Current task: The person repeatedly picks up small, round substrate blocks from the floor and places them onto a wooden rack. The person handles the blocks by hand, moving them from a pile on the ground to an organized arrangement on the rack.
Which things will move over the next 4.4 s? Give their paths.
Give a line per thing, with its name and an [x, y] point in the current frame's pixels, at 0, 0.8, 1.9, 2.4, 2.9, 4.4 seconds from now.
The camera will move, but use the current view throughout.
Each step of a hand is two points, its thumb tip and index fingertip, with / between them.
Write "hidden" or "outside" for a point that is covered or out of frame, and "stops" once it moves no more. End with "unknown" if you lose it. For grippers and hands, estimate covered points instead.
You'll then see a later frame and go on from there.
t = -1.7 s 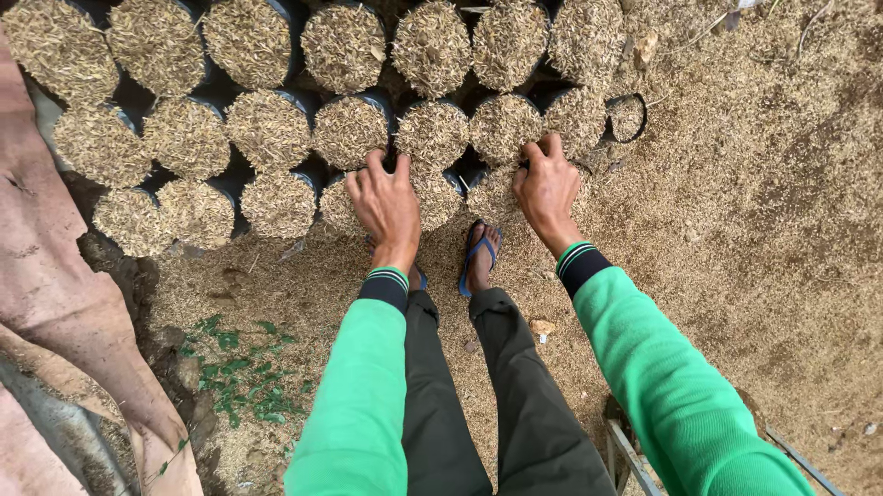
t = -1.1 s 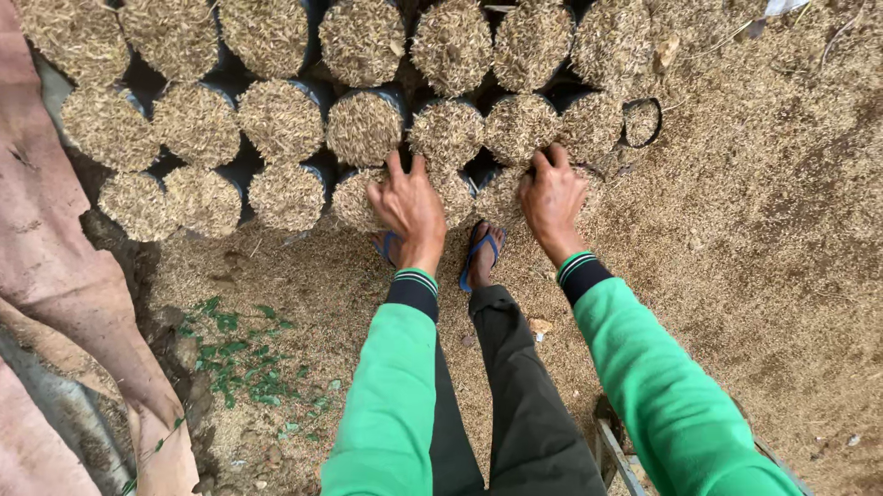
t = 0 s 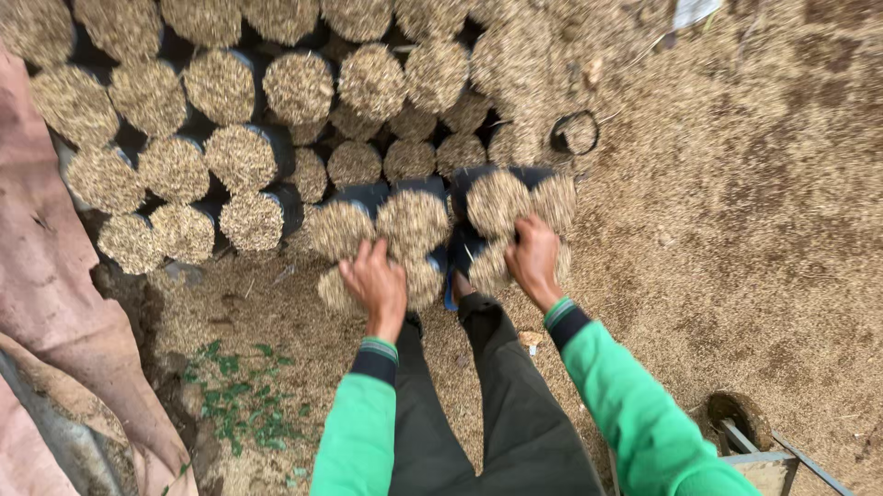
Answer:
bunch of husk-filled black bags: [379, 255] outside outside outside outside outside
bunch of husk-filled black bags: [521, 231] outside outside outside outside outside
left hand: [388, 266]/[382, 243] outside outside outside outside outside
right hand: [523, 242]/[516, 233] outside outside outside outside outside

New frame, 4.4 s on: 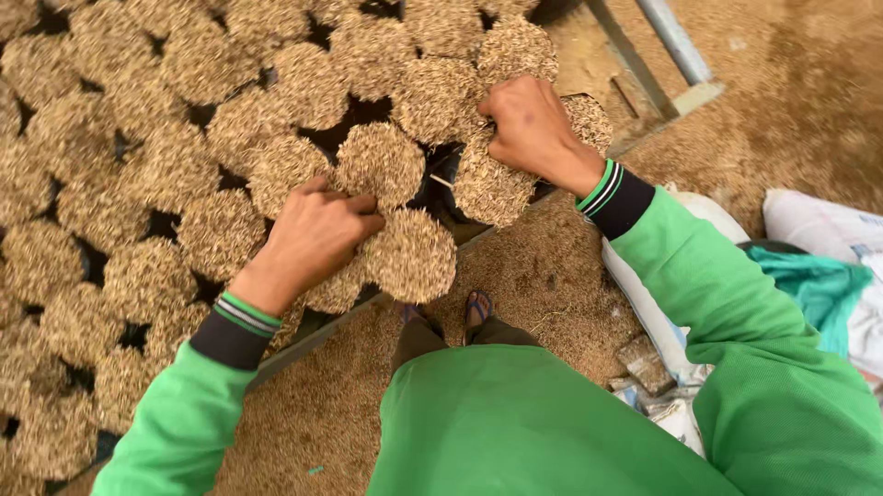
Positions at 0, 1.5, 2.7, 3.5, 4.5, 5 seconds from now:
bunch of husk-filled black bags: [352, 220] [336, 205] [348, 212] hidden hidden hidden
bunch of husk-filled black bags: [499, 121] [477, 136] [475, 134] hidden hidden hidden
left hand: [354, 219]/[371, 228] [340, 229]/[355, 212] [437, 293]/[453, 263] outside outside outside
right hand: [518, 124]/[502, 124] [488, 144]/[462, 137] [558, 198]/[570, 130] outside outside outside

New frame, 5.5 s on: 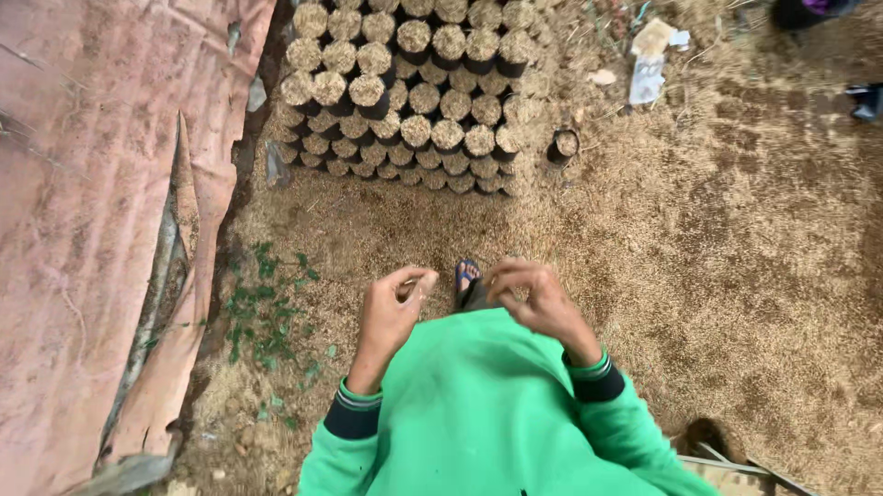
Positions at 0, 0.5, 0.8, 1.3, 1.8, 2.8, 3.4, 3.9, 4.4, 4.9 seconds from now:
bunch of husk-filled black bags: [432, 21] [432, 21] [432, 21] [432, 21] [432, 21] [432, 23] [430, 30] [427, 33] [443, 56] [490, 61]
bunch of husk-filled black bags: [499, 30] [499, 30] [499, 30] [499, 30] [499, 30] [499, 36] [499, 42] [500, 46] [537, 89] [579, 252]
left hand: [431, 276]/[434, 274] [381, 112]/[389, 125] [358, 29]/[367, 33] [421, 19]/[421, 34] [434, 40]/[435, 27] [429, 34]/[434, 23] [424, 37]/[429, 36] [421, 36]/[430, 38] [436, 73]/[445, 66] [476, 77]/[491, 71]
right hand: [507, 290]/[495, 294] [463, 132]/[458, 128] [447, 70]/[430, 57] [487, 47]/[494, 42] [499, 35]/[498, 22] [500, 38]/[495, 33] [503, 43]/[496, 40] [503, 44]/[497, 44] [542, 97]/[538, 93] [572, 260]/[586, 256]

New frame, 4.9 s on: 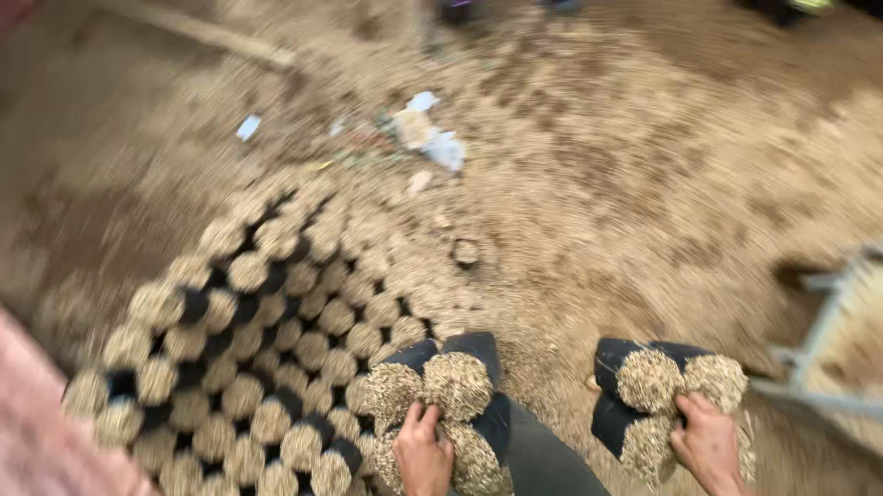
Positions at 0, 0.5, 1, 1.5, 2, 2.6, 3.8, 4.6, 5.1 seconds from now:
bunch of husk-filled black bags: [435, 413] outside outside outside outside outside outside outside outside
bunch of husk-filled black bags: [672, 406] outside outside outside outside outside outside outside outside
left hand: [437, 429]/[438, 407] outside/[607, 481] outside outside outside outside outside outside outside
right hand: [680, 422]/[681, 402] outside outside outside outside outside outside outside outside

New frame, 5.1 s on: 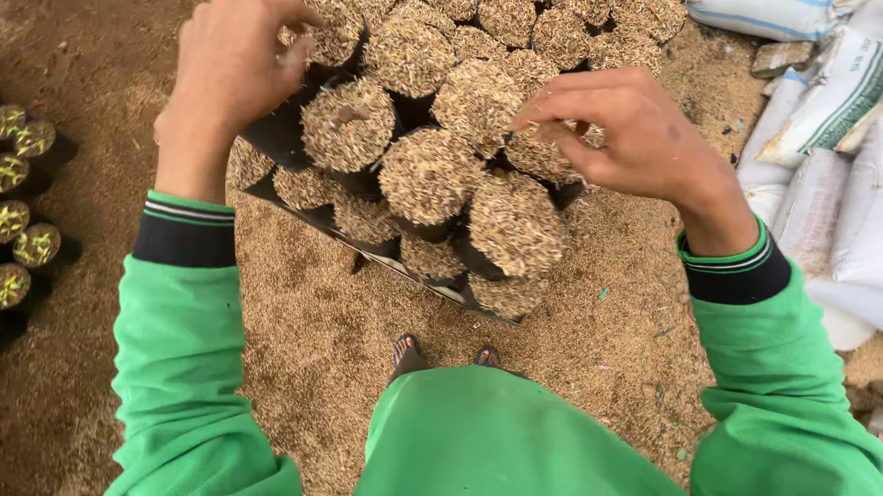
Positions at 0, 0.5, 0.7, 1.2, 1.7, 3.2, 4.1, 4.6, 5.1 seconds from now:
left hand: [301, 47]/[301, 27] [105, 45]/[122, 39] [163, 147]/[183, 161] outside outside outside outside outside outside
right hand: [558, 132]/[525, 127] [578, 141]/[571, 138] [631, 259]/[633, 256] outside outside outside outside outside outside

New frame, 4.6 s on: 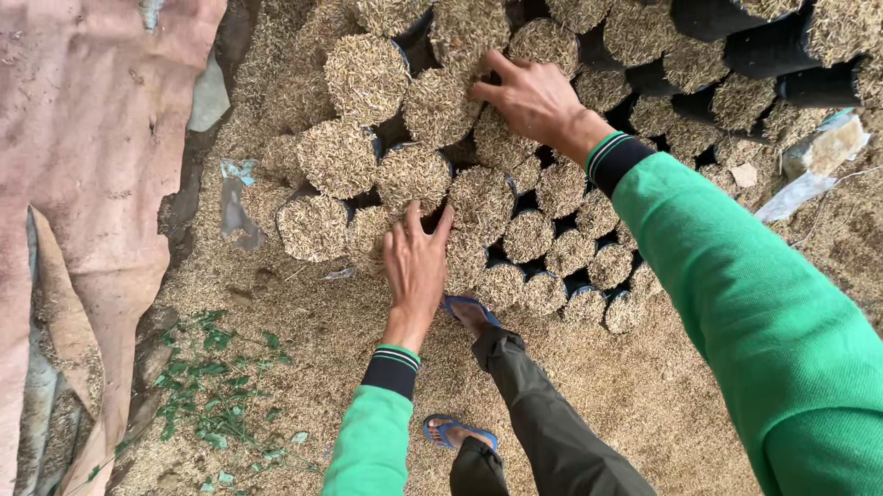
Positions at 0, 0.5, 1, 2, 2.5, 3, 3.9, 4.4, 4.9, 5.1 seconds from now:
bunch of husk-filled black bags: [430, 218] [435, 220] [439, 218] [453, 405] outside outside hidden hidden outside outside
bunch of husk-filled black bags: [493, 83] [494, 80] [493, 85] [613, 257] outside outside outside outside outside outside
left hand: [424, 247]/[444, 210] [439, 225]/[448, 208] [441, 228]/[443, 221] [457, 409]/[455, 403] outside outside unknown
right hand: [506, 90]/[474, 87] [505, 83]/[480, 77] [500, 85]/[481, 84] [610, 273]/[613, 260] [528, 480]/[521, 465] outside outside outside outside outside

